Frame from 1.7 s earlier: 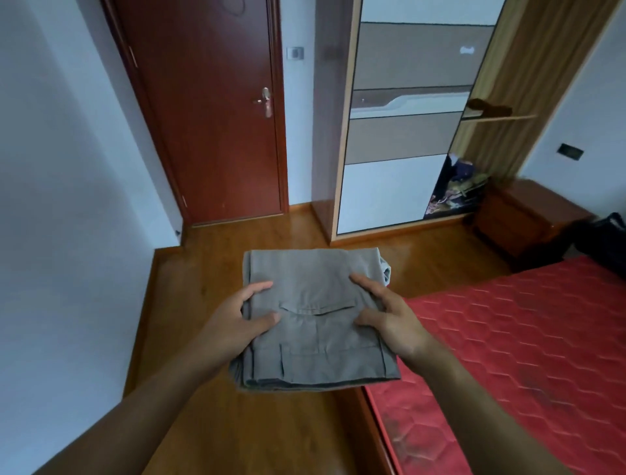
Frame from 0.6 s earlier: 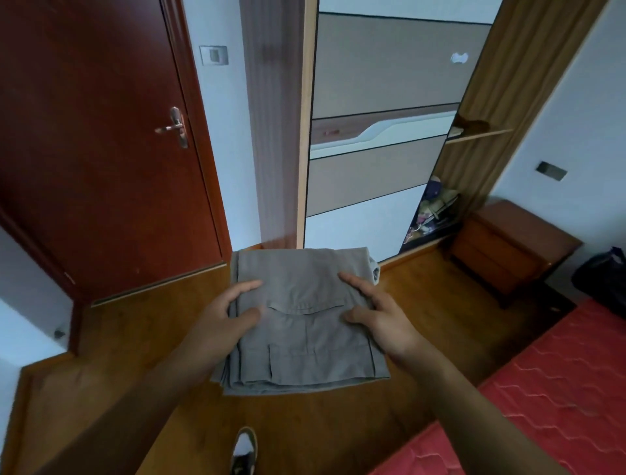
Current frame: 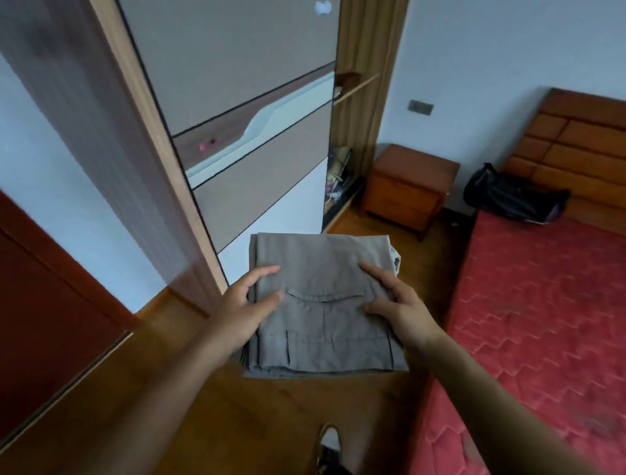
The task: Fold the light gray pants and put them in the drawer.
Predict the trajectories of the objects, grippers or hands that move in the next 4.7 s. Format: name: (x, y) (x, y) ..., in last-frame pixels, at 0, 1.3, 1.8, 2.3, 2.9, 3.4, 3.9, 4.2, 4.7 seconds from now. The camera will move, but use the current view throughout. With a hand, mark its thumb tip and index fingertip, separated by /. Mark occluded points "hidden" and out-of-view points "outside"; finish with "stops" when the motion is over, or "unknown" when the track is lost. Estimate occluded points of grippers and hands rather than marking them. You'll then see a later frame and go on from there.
folded light gray pants: (324, 305) (413, 106) (413, 82) (374, 66) (337, 62) (319, 81) (316, 84) stops
left hand: (282, 289)/(282, 266) (396, 100)/(397, 91) (398, 79)/(396, 72) (362, 67)/(354, 62) (328, 67)/(322, 63) (315, 94)/(304, 90) (309, 90)/(296, 87) (304, 93)/(290, 91) (308, 96)/(297, 96)
right hand: (362, 302)/(359, 263) (428, 109)/(431, 95) (424, 83)/(424, 73) (381, 67)/(374, 56) (347, 63)/(333, 52) (330, 86)/(319, 80) (316, 87)/(306, 84) (312, 91)/(302, 88) (319, 90)/(310, 87)

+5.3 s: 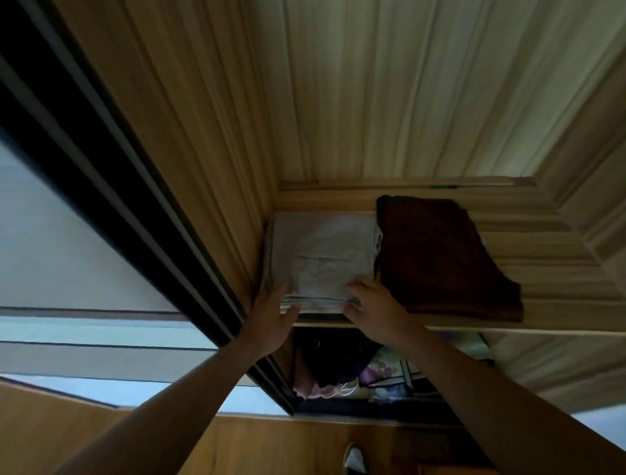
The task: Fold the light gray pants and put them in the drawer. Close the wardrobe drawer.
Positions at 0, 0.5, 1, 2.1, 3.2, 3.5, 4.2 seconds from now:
white and taupe sliding wardrobe door: (68, 279) (68, 279) (68, 279) outside (308, 195) (419, 191) outside
left hand: (300, 306)/(290, 282) (207, 409)/(220, 386) outside/(3, 423) outside/(4, 250) (390, 255)/(549, 155) (499, 251)/outside outside
right hand: (342, 306)/(344, 289) (270, 387)/(292, 345) (73, 394)/(165, 341) (157, 228)/(194, 189) outside outside outside

